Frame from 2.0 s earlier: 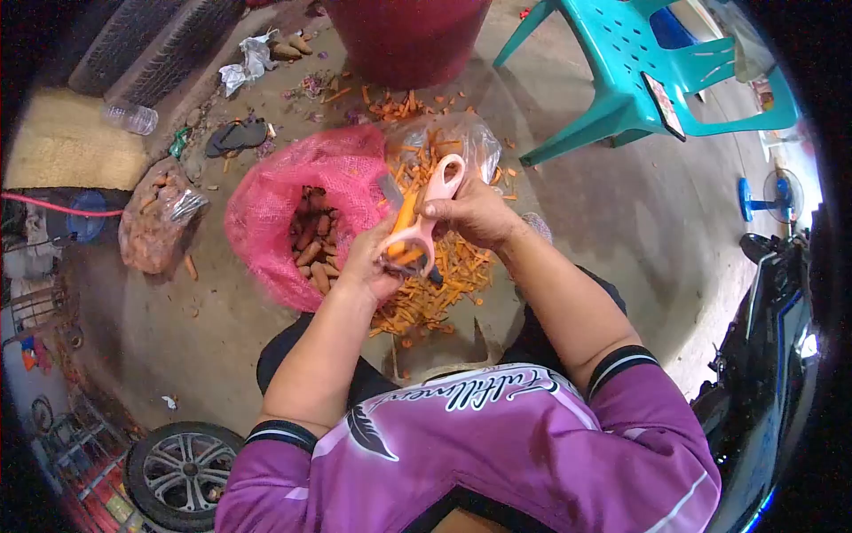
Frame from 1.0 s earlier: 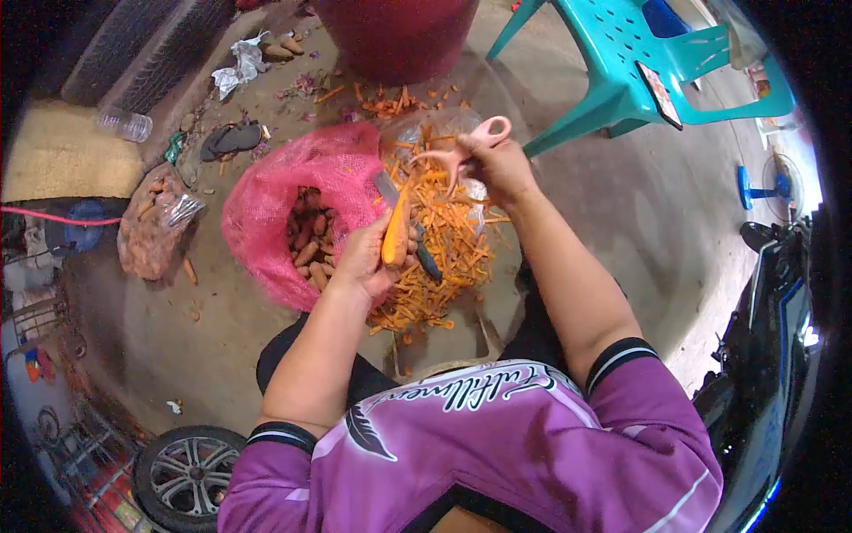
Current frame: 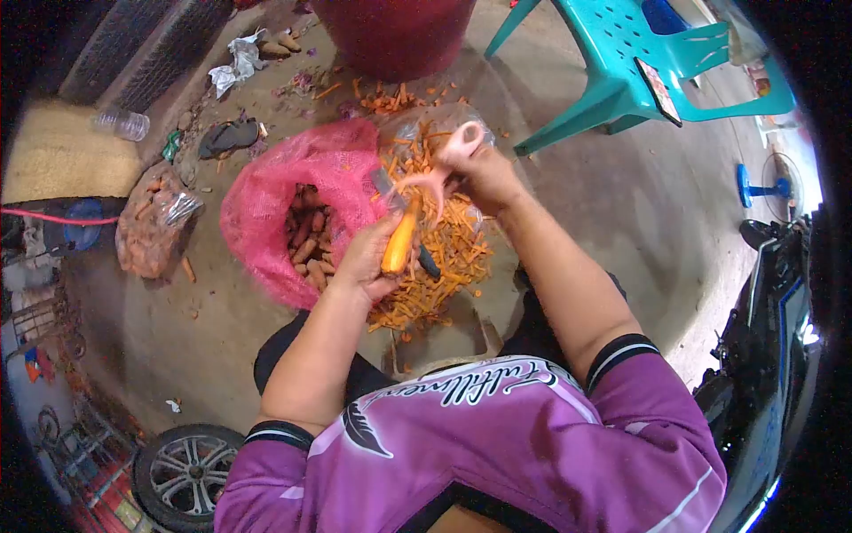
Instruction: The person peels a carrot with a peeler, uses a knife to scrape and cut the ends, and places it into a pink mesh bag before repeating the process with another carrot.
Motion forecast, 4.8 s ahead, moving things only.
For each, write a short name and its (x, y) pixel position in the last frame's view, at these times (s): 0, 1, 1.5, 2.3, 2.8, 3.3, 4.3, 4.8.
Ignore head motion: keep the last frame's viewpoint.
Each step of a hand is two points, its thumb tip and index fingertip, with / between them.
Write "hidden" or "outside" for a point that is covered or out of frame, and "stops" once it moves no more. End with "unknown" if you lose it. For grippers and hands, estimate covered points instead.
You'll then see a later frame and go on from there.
pink Y-shaped peeler: (438, 175) (419, 219) (433, 188) stops
large black-handled knife: (409, 227) (409, 227) (409, 227) (402, 216) (419, 209) (428, 232) (409, 218) (404, 230)
slender carrot: (399, 240) (396, 221) (396, 240) (326, 246) (358, 263) (391, 276) (377, 231) (384, 244)
left hand: (392, 210)/(416, 217) (382, 205)/(406, 212) (387, 207)/(416, 216) (326, 230)/(335, 220) (370, 251)/(389, 234) (408, 266)/(422, 274) (367, 195)/(388, 194) (371, 205)/(389, 204)
right hand: (440, 155)/(442, 157) (417, 202)/(414, 194) (434, 167)/(436, 162) (401, 240)/(417, 217) (414, 231)/(427, 222) (425, 281)/(427, 233) (399, 253)/(414, 211) (386, 259)/(414, 229)

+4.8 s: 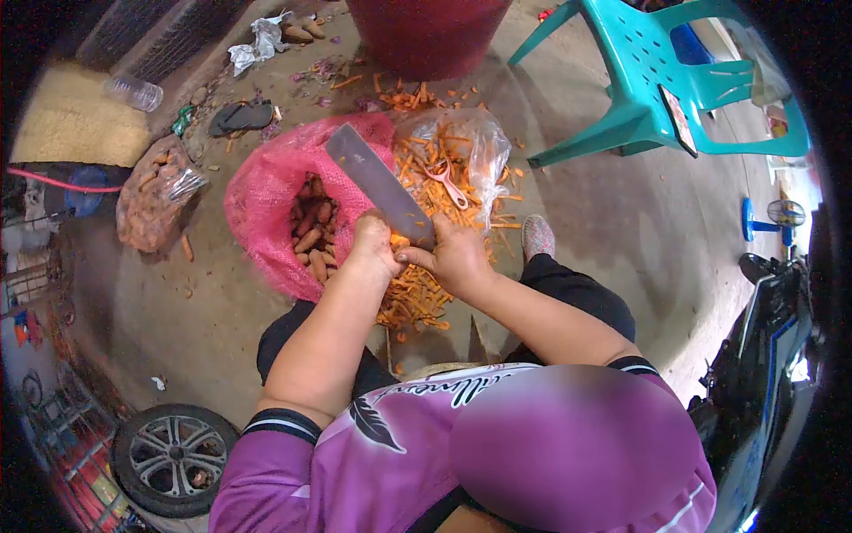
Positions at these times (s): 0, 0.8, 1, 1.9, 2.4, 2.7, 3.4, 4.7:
pink Y-shaped peeler: (449, 184) (449, 184) (449, 184) (449, 184) (449, 184) (449, 184) (450, 184) (510, 202)
large black-handled knife: (418, 229) (448, 213) (440, 225) (446, 231) (444, 224) (449, 228) (413, 219) (413, 219)
slender carrot: (397, 241) (429, 235) (426, 252) (398, 237) hidden hidden hidden hidden
left hand: (387, 200)/(406, 202) (445, 247)/(431, 219) (446, 269)/(436, 250) (417, 252)/(399, 238) unknown
right hand: (400, 258)/(430, 229) (440, 239)/(445, 237) (442, 262)/(439, 250) (436, 243)/(460, 265) (436, 224)/(459, 239) (441, 228)/(464, 241) (452, 203)/(463, 188) (514, 145)/(491, 164)

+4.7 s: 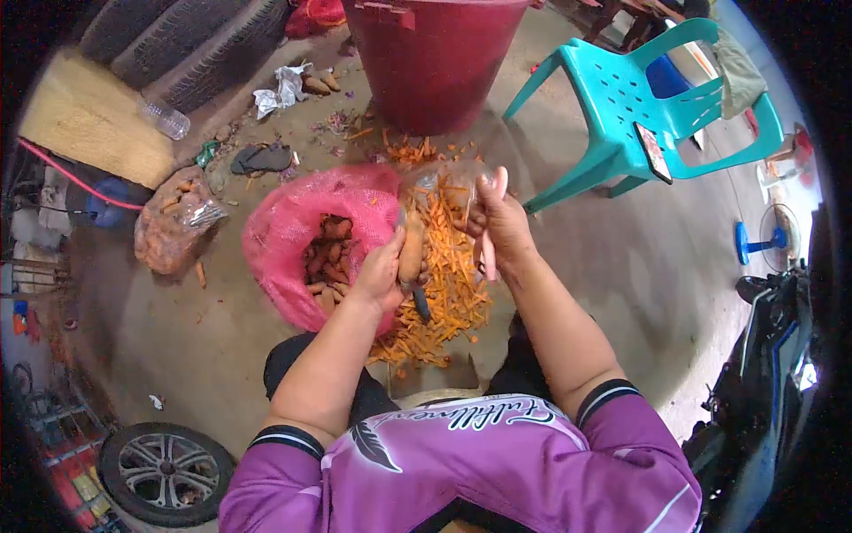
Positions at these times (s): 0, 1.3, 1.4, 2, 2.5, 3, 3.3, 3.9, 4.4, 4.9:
pink Y-shaped peeler: (490, 229) (442, 221) (473, 197) (451, 216) (430, 238) (429, 246) (469, 208) (471, 204) (443, 231) (435, 249)
short carrot: (411, 249) (418, 267) (427, 268) (423, 271) (410, 260) stops
left hand: (398, 228)/(424, 235) (407, 239)/(430, 244) (412, 240)/(439, 253) (411, 245)/(432, 253) (402, 235)/(423, 238) (400, 237)/(421, 242) (408, 241)/(430, 251) (410, 240)/(432, 252) (412, 236)/(435, 244) (409, 242)/(428, 246)
right hand: (488, 178)/(472, 196) (437, 184)/(442, 192) (480, 162)/(476, 173) (449, 178)/(451, 184) (418, 201)/(425, 208) (420, 208)/(423, 219) (471, 174)/(472, 180) (479, 167)/(479, 176) (434, 198)/(439, 202) (423, 212)/(429, 218)

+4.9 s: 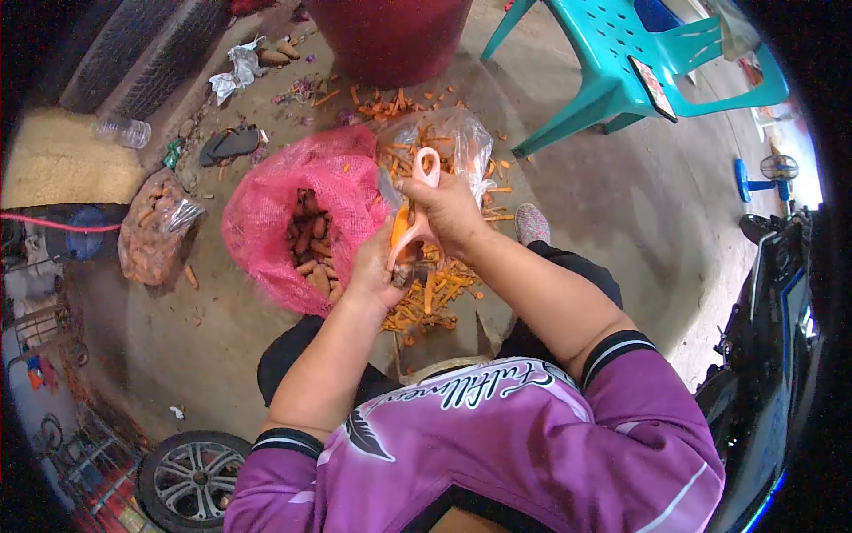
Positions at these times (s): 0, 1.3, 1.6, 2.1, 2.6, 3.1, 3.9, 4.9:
pink Y-shaped peeler: (421, 220) (445, 176) (440, 185) (444, 174) (437, 187) stops
large black-handled knife: (396, 219) (396, 219) (396, 219) (396, 219) (398, 215) (416, 237) (435, 190) (424, 192)
short carrot: (401, 237) (414, 257) (410, 260) (338, 259) (323, 259) (380, 257) (398, 238) (397, 225)
left hand: (390, 214)/(413, 214) (401, 222)/(425, 229) (398, 219)/(427, 232) (322, 238)/(347, 240) (330, 260)/(332, 244) (391, 279)/(393, 241) (415, 256)/(413, 220) (414, 238)/(413, 213)
right hand: (399, 180)/(407, 185) (438, 138)/(444, 140) (428, 143)/(433, 151) (434, 172)/(437, 183) (408, 233)/(418, 221) (425, 270)/(439, 236) (418, 221)/(441, 195) (407, 228)/(437, 196)

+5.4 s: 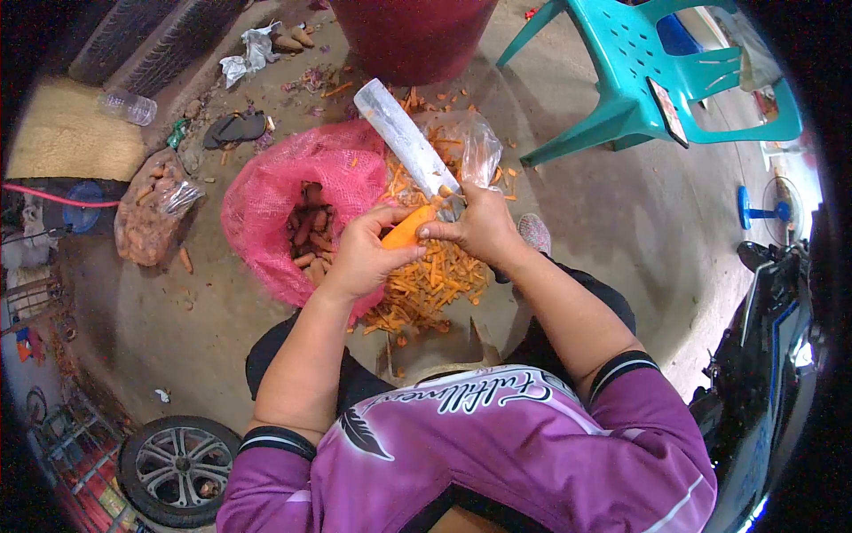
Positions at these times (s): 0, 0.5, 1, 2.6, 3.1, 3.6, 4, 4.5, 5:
large black-handled knife: (445, 193) (434, 199) (460, 180) (431, 214) (438, 207) (437, 215) (412, 205) stops
short carrot: (407, 229) (405, 230) (396, 219) (376, 230) hidden hidden hidden hidden hidden
left hand: (422, 251)/(419, 220) (414, 245)/(408, 215) (415, 233)/(403, 202) (355, 194)/(369, 192) outside (399, 282)/(401, 265) (328, 275)/(321, 260) (323, 253)/(315, 245) (318, 227)/(316, 214)
right hand: (421, 234)/(454, 201) (416, 233)/(442, 205) (439, 186)/(450, 193) (411, 232)/(430, 215) (429, 211)/(439, 218) (429, 223)/(449, 229) (437, 200)/(443, 192) (434, 205)/(448, 196) (442, 195)/(450, 183)

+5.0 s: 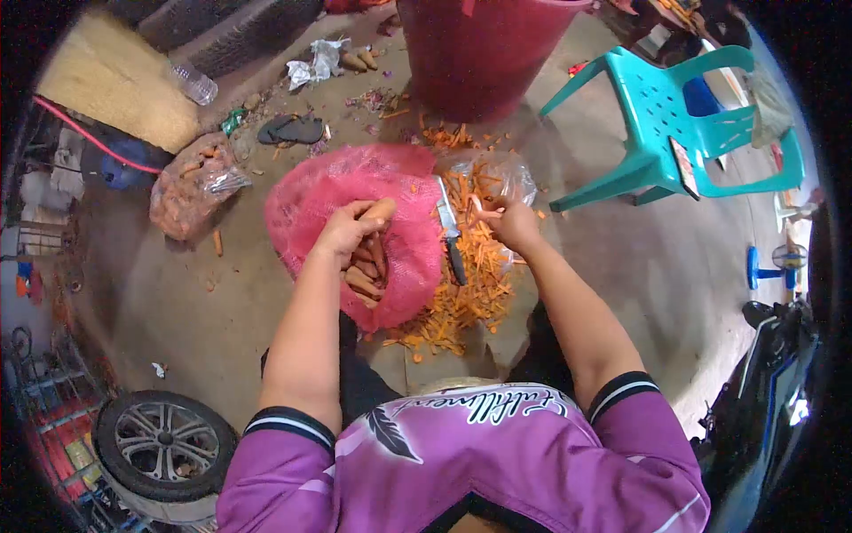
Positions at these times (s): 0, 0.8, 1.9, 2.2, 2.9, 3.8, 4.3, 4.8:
pink Y-shaped peeler: (490, 215) (506, 216) (533, 194) (494, 239) (527, 205) (513, 220) (527, 205) (525, 205)
thick carrot: (373, 217) (468, 229) (490, 263) (470, 245) (488, 263) stops
left hand: (383, 222)/(381, 212) (456, 206)/(479, 208) (481, 231)/(498, 241) (463, 223)/(483, 228) (482, 234)/(496, 243) (477, 229)/(492, 238) (475, 236)/(496, 251) (475, 239)/(492, 245)
right hand: (488, 217)/(495, 209) (510, 168)/(511, 174) (536, 161)/(538, 165) (495, 191)/(497, 195) (530, 171)/(531, 175) (517, 179)/(515, 183) (532, 170)/(532, 178) (530, 166)/(531, 171)

